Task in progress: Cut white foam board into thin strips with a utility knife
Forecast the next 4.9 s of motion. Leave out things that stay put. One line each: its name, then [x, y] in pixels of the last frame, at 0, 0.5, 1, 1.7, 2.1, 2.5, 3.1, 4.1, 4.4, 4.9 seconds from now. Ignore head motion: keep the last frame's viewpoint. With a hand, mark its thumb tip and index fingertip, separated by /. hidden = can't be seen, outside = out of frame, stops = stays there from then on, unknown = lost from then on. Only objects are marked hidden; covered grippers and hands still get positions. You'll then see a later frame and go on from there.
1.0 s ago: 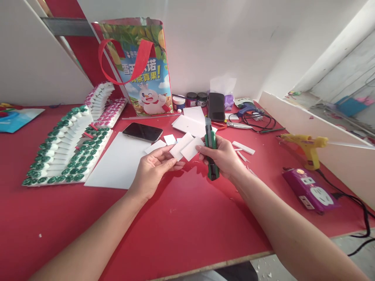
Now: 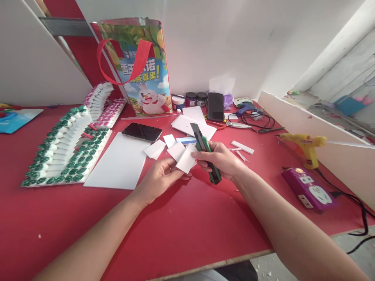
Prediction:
small white foam board rectangle: [177, 151] [180, 161] [181, 155] [183, 155] [184, 153] [184, 153] [183, 151] [186, 156] stops
small white foam board rectangle: [188, 158] [189, 157] [186, 152] [186, 152] [186, 152] [185, 152] [184, 151] [187, 155] stops
left hand: [188, 168]/[192, 164] [179, 156]/[186, 160] [177, 154]/[180, 145] [176, 154]/[180, 144] [180, 158]/[181, 144] [179, 157]/[179, 143] [177, 156]/[179, 143] [177, 158]/[184, 145] [177, 158]/[183, 147] [177, 157]/[184, 151]
right hand: [191, 155]/[201, 156] [194, 152]/[204, 154] [191, 153]/[198, 154] [192, 151]/[200, 148] [193, 152]/[200, 148] [192, 152]/[201, 149] [192, 148]/[200, 149] [196, 149]/[204, 155] stops

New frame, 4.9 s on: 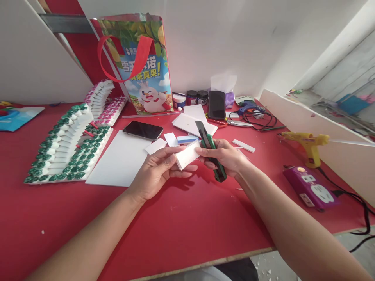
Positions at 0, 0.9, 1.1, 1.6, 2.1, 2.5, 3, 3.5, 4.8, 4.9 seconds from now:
small white foam board rectangle: [187, 156] [187, 162] [187, 162] [185, 159] [186, 164] [191, 157] [191, 156] [190, 154] [188, 165] [189, 166]
small white foam board rectangle: [188, 155] [187, 161] [187, 162] [185, 158] [186, 163] [192, 156] [192, 155] [191, 154] [188, 164] [189, 165]
left hand: [178, 155]/[185, 149] [184, 163]/[186, 153] [183, 162]/[186, 153] [181, 158]/[181, 148] [184, 161]/[185, 154] [179, 157]/[190, 147] [185, 161]/[187, 148] [183, 159]/[184, 145] [186, 165]/[186, 160] [187, 165]/[186, 161]
right hand: [195, 149]/[203, 154] [190, 158]/[204, 160] [190, 158]/[203, 159] [191, 159]/[202, 156] [191, 161]/[202, 157] [199, 152]/[207, 151] [198, 151]/[208, 149] [198, 151]/[207, 149] [194, 158]/[198, 156] [194, 160]/[199, 158]

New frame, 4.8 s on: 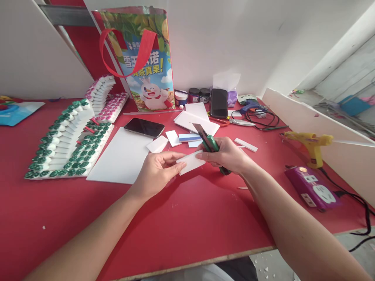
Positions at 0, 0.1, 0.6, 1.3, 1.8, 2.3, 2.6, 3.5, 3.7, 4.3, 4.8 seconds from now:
small white foam board rectangle: [190, 163] [192, 164] [194, 167] [195, 161] [195, 160] [196, 160] [195, 161] [198, 163] [199, 165] stops
small white foam board rectangle: [190, 162] [192, 164] [194, 165] [195, 160] [195, 159] [196, 159] [195, 160] [198, 162] [199, 164] stops
left hand: [189, 163]/[188, 158] [190, 163]/[189, 159] [186, 156]/[193, 161] [189, 160]/[193, 152] [187, 159]/[192, 150] [188, 161]/[191, 151] [190, 164]/[190, 153] [194, 170]/[196, 166] [195, 169]/[199, 168] [195, 170]/[197, 172] [195, 170]/[195, 170]
right hand: [197, 157]/[201, 154] [197, 158]/[201, 156] [199, 161]/[205, 158] [202, 153]/[204, 153] [201, 152]/[204, 153] [202, 152]/[206, 151] [202, 155]/[205, 152] [199, 159]/[209, 158] [200, 160]/[209, 159] [201, 161]/[209, 159] [205, 157]/[211, 157]

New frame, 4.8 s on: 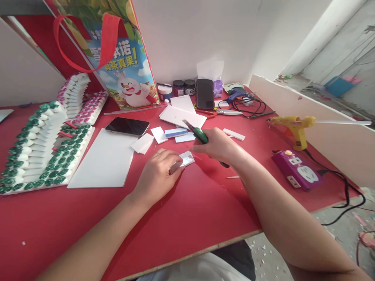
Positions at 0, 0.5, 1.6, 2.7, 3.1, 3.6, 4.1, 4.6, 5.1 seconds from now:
green and black utility knife: [204, 140] [199, 147] [209, 156] [208, 162] [210, 166] [212, 170] [210, 147] [184, 133] [186, 132]
small white foam board rectangle: [183, 161] [182, 161] [180, 157] [179, 156] [179, 157] [179, 157] [175, 148] [164, 145] [167, 147]
small white foam board rectangle: [183, 160] [182, 160] [180, 156] [179, 156] [179, 156] [179, 156] [175, 148] [164, 144] [170, 153]
left hand: [182, 165]/[182, 164] [183, 166]/[182, 163] [181, 160]/[184, 160] [181, 161]/[185, 159] [182, 159]/[186, 158] [181, 159]/[185, 159] [175, 156]/[179, 143] [162, 148]/[159, 128] [164, 153]/[162, 148]
right hand: [191, 151]/[198, 149] [189, 157]/[199, 154] [204, 154]/[204, 157] [205, 160]/[194, 154] [213, 168]/[201, 158] [220, 178]/[204, 159] [192, 147]/[206, 150] [168, 143]/[179, 140] [169, 144]/[178, 141]

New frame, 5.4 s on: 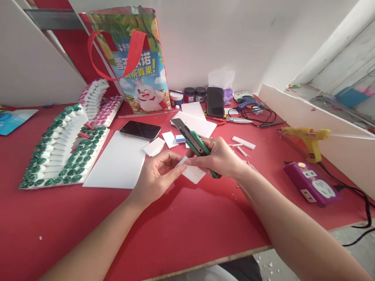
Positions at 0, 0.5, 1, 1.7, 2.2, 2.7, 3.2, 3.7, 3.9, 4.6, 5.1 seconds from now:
green and black utility knife: [197, 147] [209, 143] [205, 145] [206, 146] [206, 146] [205, 146] [205, 148] [205, 150] stops
small white foam board rectangle: [187, 166] [183, 155] [185, 153] [186, 153] [187, 152] [185, 154] [186, 157] [188, 159] [188, 160] [189, 163] [190, 160]
small white foam board rectangle: [192, 172] [183, 155] [185, 151] [187, 151] [187, 150] [185, 154] [186, 156] [188, 158] [188, 159] [189, 163] [190, 159]
left hand: [187, 164]/[185, 164] [177, 153]/[172, 153] [179, 157]/[176, 143] [183, 161]/[179, 144] [180, 159]/[179, 140] [178, 153]/[178, 146] [180, 156]/[179, 151] [180, 154]/[180, 154] [171, 150]/[174, 151] [186, 167]/[187, 167] [186, 165]/[189, 165]
right hand: [185, 161]/[191, 159] [194, 142]/[199, 146] [192, 149]/[200, 151] [192, 149]/[202, 150] [193, 148]/[202, 150] [191, 150]/[202, 151] [191, 154]/[203, 152] [191, 155]/[204, 153] [192, 156]/[206, 153] [191, 161]/[205, 161] [192, 156]/[203, 158]

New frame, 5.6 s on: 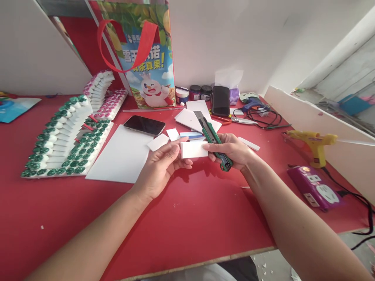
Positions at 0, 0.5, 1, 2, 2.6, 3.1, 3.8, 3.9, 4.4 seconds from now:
green and black utility knife: [213, 141] [212, 141] [213, 147] [208, 155] [220, 155] [214, 163] [218, 155] [221, 155] [214, 163]
small white foam board rectangle: [194, 150] [192, 152] [194, 156] [195, 164] [194, 164] [190, 156] stops
small white foam board rectangle: [195, 149] [193, 152] [194, 154] [195, 163] [194, 164] [190, 155] stops
left hand: [180, 146]/[186, 138] [182, 151]/[187, 140] [179, 147]/[183, 143] [191, 166]/[193, 168] [192, 168]/[192, 168] [189, 158]/[189, 159] stops
right hand: [203, 147]/[210, 150] [202, 147]/[207, 150] [199, 151]/[211, 153] [195, 160]/[207, 162] [217, 154]/[214, 154] [213, 162]/[203, 158] [214, 156]/[207, 155] [215, 155]/[209, 153] [212, 159]/[203, 159]

